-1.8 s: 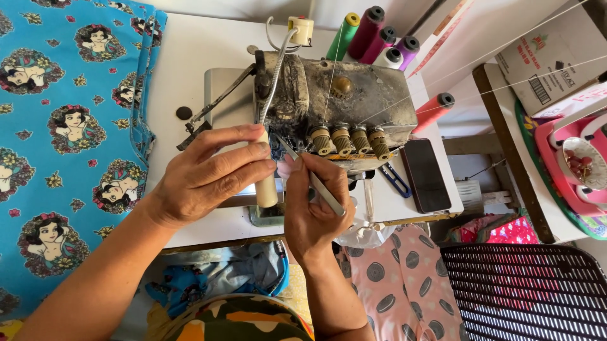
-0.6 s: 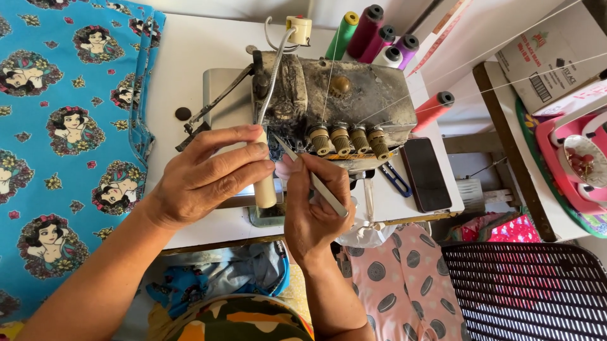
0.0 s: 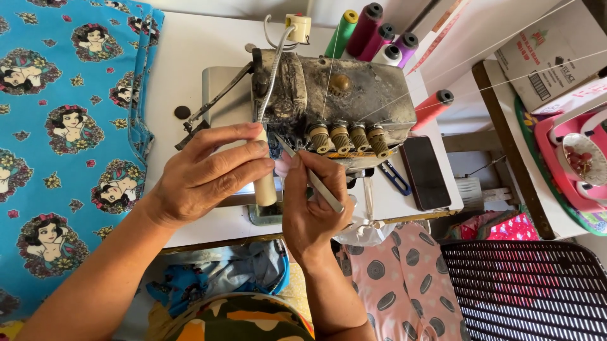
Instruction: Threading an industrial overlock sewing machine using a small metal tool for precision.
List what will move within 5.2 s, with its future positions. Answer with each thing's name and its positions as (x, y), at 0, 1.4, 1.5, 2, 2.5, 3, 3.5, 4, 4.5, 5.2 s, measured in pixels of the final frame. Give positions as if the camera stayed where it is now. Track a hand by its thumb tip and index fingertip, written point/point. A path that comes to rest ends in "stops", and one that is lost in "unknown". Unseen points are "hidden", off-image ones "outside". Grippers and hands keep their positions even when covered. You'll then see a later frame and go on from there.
metal tweezers: (308, 172) (283, 159) (287, 159) (318, 167) (295, 167) (328, 192) (310, 201) (303, 192) (298, 195) (307, 195)
left hand: (271, 167)/(273, 160) (252, 172)/(259, 165) (252, 173)/(257, 165) (260, 169)/(259, 162) (257, 173)/(260, 168) (263, 173)/(262, 166) (274, 174)/(277, 165) (276, 169)/(281, 163) (273, 168)/(277, 163) (275, 167)/(282, 160)
right hand: (298, 162)/(300, 157) (266, 148)/(268, 144) (267, 146)/(269, 144) (293, 154)/(297, 151) (271, 151)/(273, 152) (304, 179)/(309, 170) (296, 188)/(303, 187) (293, 179)/(299, 181) (292, 175)/(292, 178) (296, 184)/(303, 180)

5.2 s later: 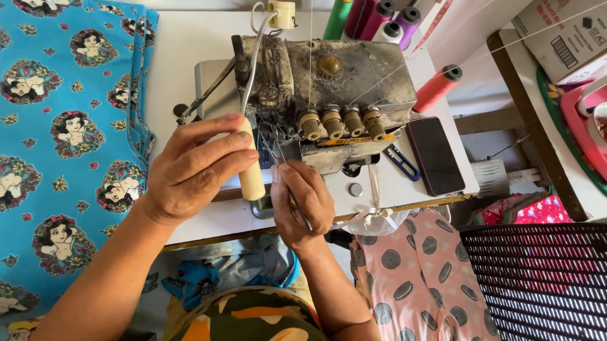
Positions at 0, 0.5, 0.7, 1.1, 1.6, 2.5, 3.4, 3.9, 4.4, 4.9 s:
metal tweezers: (289, 186) (310, 227) (322, 248) (320, 242) (315, 216) (283, 181) (275, 177) (259, 168) (292, 188) (293, 206)
cream gooseneck sewing lamp: (249, 159) (254, 166) (255, 176) (250, 187) (249, 181) (249, 181) (222, 188) (215, 190) (229, 182) (229, 182)
white sewing thread: hidden hidden (282, 200) (288, 201) (283, 197) (274, 188) hidden hidden (234, 172) (250, 181)
left hand: (250, 158)/(255, 149) (258, 158)/(255, 167) (252, 179)/(262, 176) (251, 194)/(246, 183) (261, 201)/(251, 205) (273, 211)/(266, 215) (209, 201)/(220, 184) (192, 202)/(187, 176) (200, 174)/(206, 184) (234, 207)/(221, 217)
right hand: (278, 175)/(283, 170) (296, 226)/(294, 221) (320, 267)/(317, 242) (332, 265)/(328, 235) (318, 241)/(320, 221) (285, 193)/(286, 183) (250, 176)/(254, 165) (245, 157)/(244, 155) (247, 181)/(253, 181) (255, 201)/(263, 200)

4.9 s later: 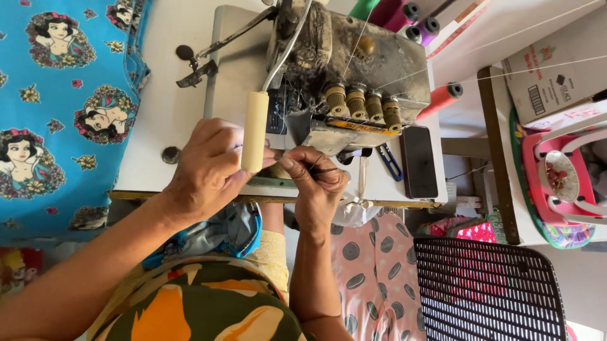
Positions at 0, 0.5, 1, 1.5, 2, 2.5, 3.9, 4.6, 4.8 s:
metal tweezers: (318, 168) (313, 181) (327, 175) (321, 177) (332, 177) (339, 180) (334, 239) (329, 218) (318, 219)
white sewing thread: (282, 133) (273, 148) (277, 147) (277, 144) (280, 142) (282, 136) (273, 136) (277, 138) (276, 141)
left hand: (259, 156)/(244, 163) (253, 178)/(244, 182) (244, 174)/(243, 176) (274, 179)/(273, 171) (280, 188)/(280, 165) (276, 166)/(279, 167) (250, 136)/(266, 151) (252, 138)/(267, 157) (252, 138)/(266, 157)
right hand: (281, 155)/(288, 156) (287, 174)/(286, 161) (293, 168)/(293, 171) (289, 172)/(286, 175) (301, 168)/(298, 170) (310, 171)/(307, 158) (367, 258)/(327, 230) (300, 201)/(312, 186) (291, 195)/(302, 192)

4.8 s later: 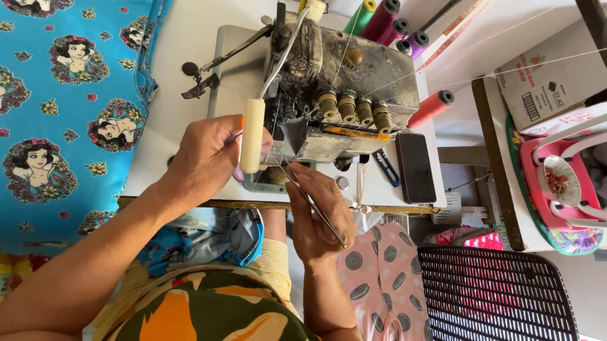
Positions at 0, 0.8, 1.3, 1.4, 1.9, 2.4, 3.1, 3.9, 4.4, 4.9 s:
metal tweezers: (311, 203) (325, 181) (327, 146) (327, 144) (327, 144) (330, 140) (337, 141) (342, 144) (337, 138) (335, 137)
cream gooseneck sewing lamp: (252, 135) (251, 132) (278, 135) (277, 135) (277, 134) (279, 135) (281, 139) (281, 117) (278, 116) (273, 117)
white sewing thread: (273, 134) (273, 125) (297, 100) hidden hidden hidden hidden (300, 112) stops
left hand: (252, 134)/(265, 151) (238, 133)/(243, 102) (266, 136)/(277, 113) (266, 135)/(272, 111) (269, 131)/(277, 113) (267, 132)/(278, 115) (281, 151)/(263, 100) (280, 104)/(282, 75) (276, 102)/(278, 78) (270, 102)/(274, 78)
right hand: (287, 182)/(296, 178) (307, 166)/(313, 160) (313, 123)/(319, 122) (310, 118)/(314, 117) (306, 117)/(310, 113) (311, 115)/(313, 110) (318, 116)/(319, 114) (323, 118)/(327, 116) (318, 113)/(322, 111) (315, 112)/(319, 110)

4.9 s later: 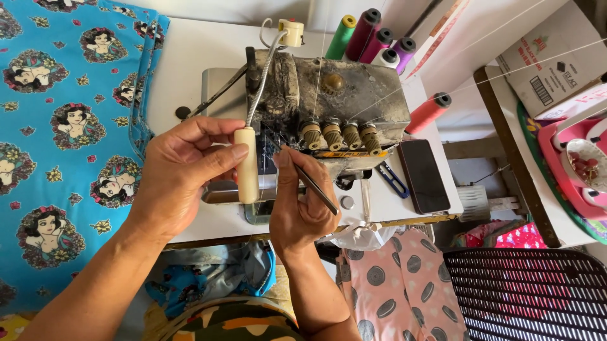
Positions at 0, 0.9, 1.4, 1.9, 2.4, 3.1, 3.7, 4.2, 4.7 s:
cream gooseneck sewing lamp: (247, 165) (244, 166) (244, 166) (246, 166) (245, 166) (257, 177) (261, 169) (263, 167) (263, 162)
left hand: (239, 153)/(242, 127) (239, 154)/(241, 129) (238, 152)/(240, 130) (238, 152)/(239, 127) (237, 153)/(240, 130) (273, 244)/(265, 150) (281, 209)/(269, 159) (281, 208)/(258, 152) (278, 205)/(259, 147)
right hand: (284, 158)/(288, 155) (279, 152)/(283, 149) (280, 156)/(285, 152) (282, 153)/(286, 149) (280, 153)/(284, 154) (285, 156)/(289, 152) (292, 159)/(298, 156) stops

